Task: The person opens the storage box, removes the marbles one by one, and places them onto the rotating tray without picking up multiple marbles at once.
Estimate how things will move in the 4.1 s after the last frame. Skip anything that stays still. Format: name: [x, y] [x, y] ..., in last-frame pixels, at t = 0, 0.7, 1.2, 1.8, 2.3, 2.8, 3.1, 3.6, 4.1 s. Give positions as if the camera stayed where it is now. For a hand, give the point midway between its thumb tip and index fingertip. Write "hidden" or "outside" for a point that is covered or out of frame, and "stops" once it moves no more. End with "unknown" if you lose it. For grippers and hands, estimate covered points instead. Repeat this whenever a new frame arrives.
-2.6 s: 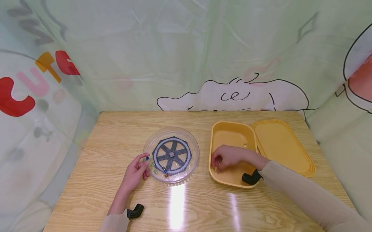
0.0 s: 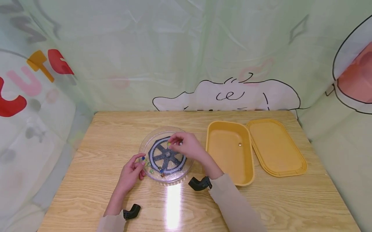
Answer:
shiny pale glass marble: [240, 144] [240, 144] [240, 144] [240, 144] [240, 144] hidden hidden hidden [239, 166]
right hand: [178, 145] [173, 148] [173, 149] [178, 144] [204, 131] [229, 132] [231, 134] [230, 138] [230, 149]

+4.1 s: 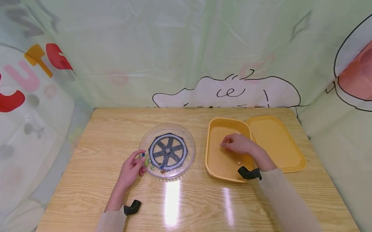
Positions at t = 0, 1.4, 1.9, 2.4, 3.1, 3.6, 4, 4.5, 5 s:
shiny pale glass marble: [239, 162] [234, 174] [238, 177] [228, 176] [211, 169] [210, 170] [208, 169] [211, 168] [219, 170]
right hand: [230, 146] [235, 165] [239, 172] [236, 175] [225, 169] [220, 170] [217, 169] [221, 169] [228, 170]

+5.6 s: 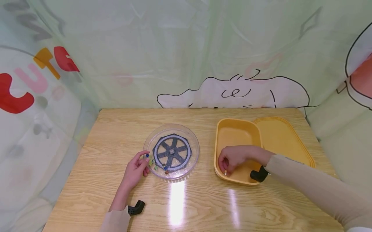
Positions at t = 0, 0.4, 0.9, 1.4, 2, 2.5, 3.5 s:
shiny pale glass marble: [226, 173] [225, 168] [224, 163] [214, 154] [193, 152] [179, 152] hidden
right hand: [235, 173] [234, 169] [233, 163] [222, 155] [202, 152] [189, 151] [184, 152]

